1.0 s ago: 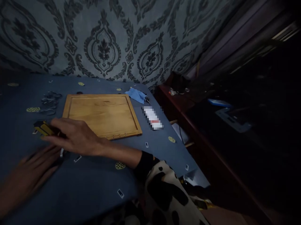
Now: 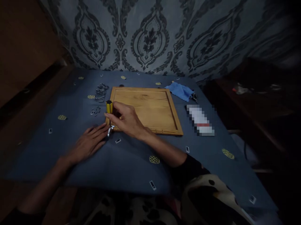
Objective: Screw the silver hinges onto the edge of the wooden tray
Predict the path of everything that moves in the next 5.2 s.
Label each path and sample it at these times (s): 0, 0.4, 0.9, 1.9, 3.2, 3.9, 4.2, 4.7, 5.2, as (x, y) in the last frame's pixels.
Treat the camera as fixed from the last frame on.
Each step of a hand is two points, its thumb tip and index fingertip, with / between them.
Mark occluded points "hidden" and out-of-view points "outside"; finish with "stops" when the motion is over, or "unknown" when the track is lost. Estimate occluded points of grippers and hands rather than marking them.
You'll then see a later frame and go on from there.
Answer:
yellow and black screwdriver: (110, 110) (109, 110) (108, 113) (108, 109) (110, 107) (104, 114) (98, 111) (98, 112) (93, 112)
left hand: (105, 141)/(111, 131) (105, 141)/(111, 130) (105, 141)/(111, 131) (105, 141)/(111, 131) (103, 140)/(110, 131) (106, 113)/(104, 109) (98, 106)/(96, 106) (98, 108)/(95, 108) (93, 108)/(91, 108)
right hand: (103, 113)/(115, 117) (103, 113)/(115, 117) (101, 115)/(113, 118) (101, 113)/(111, 117) (101, 111)/(114, 114) (106, 124)/(106, 112) (114, 143)/(112, 129) (115, 143)/(109, 131) (114, 142)/(109, 131)

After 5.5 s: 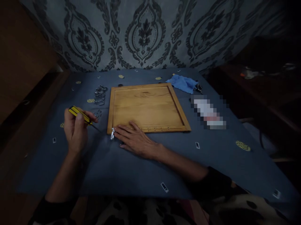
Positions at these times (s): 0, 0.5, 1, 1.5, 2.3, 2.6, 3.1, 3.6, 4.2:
yellow and black screwdriver: (85, 118) (108, 133) (109, 135) (109, 135) (109, 135) (109, 135) (109, 135) (98, 129) (103, 116)
left hand: (84, 113)/(86, 114) (110, 139)/(114, 127) (116, 139)/(116, 130) (116, 139)/(116, 131) (116, 140)/(115, 131) (116, 140)/(115, 131) (116, 140)/(115, 130) (107, 131)/(105, 122) (106, 111)/(105, 109)
right hand: (119, 146)/(112, 135) (118, 146)/(112, 134) (119, 145)/(113, 134) (120, 144)/(113, 134) (122, 142)/(113, 136) stops

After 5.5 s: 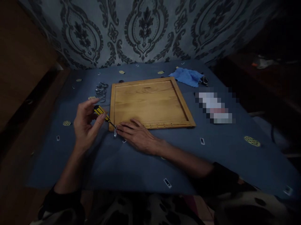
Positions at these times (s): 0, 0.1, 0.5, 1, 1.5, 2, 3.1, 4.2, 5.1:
yellow and black screwdriver: (103, 115) (104, 115) (108, 115) (110, 112) (106, 113) (104, 114) stops
left hand: (106, 113)/(100, 101) (106, 113)/(101, 102) (113, 114)/(111, 103) (113, 111)/(113, 98) (109, 111)/(105, 98) (106, 111)/(104, 99) (107, 113)/(101, 99) (111, 115)/(104, 104) (108, 113)/(102, 102)

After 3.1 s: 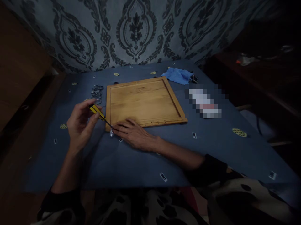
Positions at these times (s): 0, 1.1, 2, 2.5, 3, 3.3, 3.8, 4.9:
left hand: (101, 113)/(95, 100) (106, 115)/(98, 104) (103, 113)/(96, 103) (104, 114)/(98, 104) (105, 115)/(98, 105) (104, 116)/(100, 103) (103, 114)/(96, 101) (104, 116)/(101, 105)

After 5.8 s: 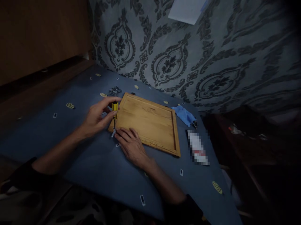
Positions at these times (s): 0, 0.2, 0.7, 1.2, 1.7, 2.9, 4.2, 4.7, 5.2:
yellow and black screwdriver: (115, 112) (107, 108) hidden hidden hidden (107, 113) (113, 112) (116, 116) (117, 117)
left hand: (118, 110)/(121, 100) (109, 103)/(115, 96) (111, 139)/(116, 130) (113, 138)/(115, 132) (114, 137)/(116, 131) (112, 116)/(115, 110) (118, 106)/(114, 103) (119, 111)/(119, 108) (120, 112)/(119, 109)

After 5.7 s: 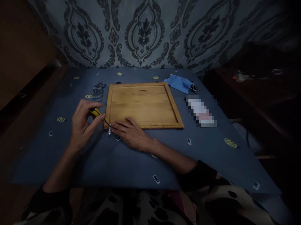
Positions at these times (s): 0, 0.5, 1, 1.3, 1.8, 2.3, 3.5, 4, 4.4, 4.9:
yellow and black screwdriver: (100, 116) (101, 109) (102, 112) (102, 113) (105, 112) (103, 111) (101, 112) (103, 113) (102, 112) (99, 112)
left hand: (105, 113)/(102, 106) (105, 109)/(99, 97) (104, 110)/(100, 101) (104, 111)/(102, 102) (107, 112)/(107, 102) (108, 110)/(101, 100) (103, 110)/(98, 101) (105, 112)/(101, 103) (105, 112)/(100, 103) (103, 111)/(95, 100)

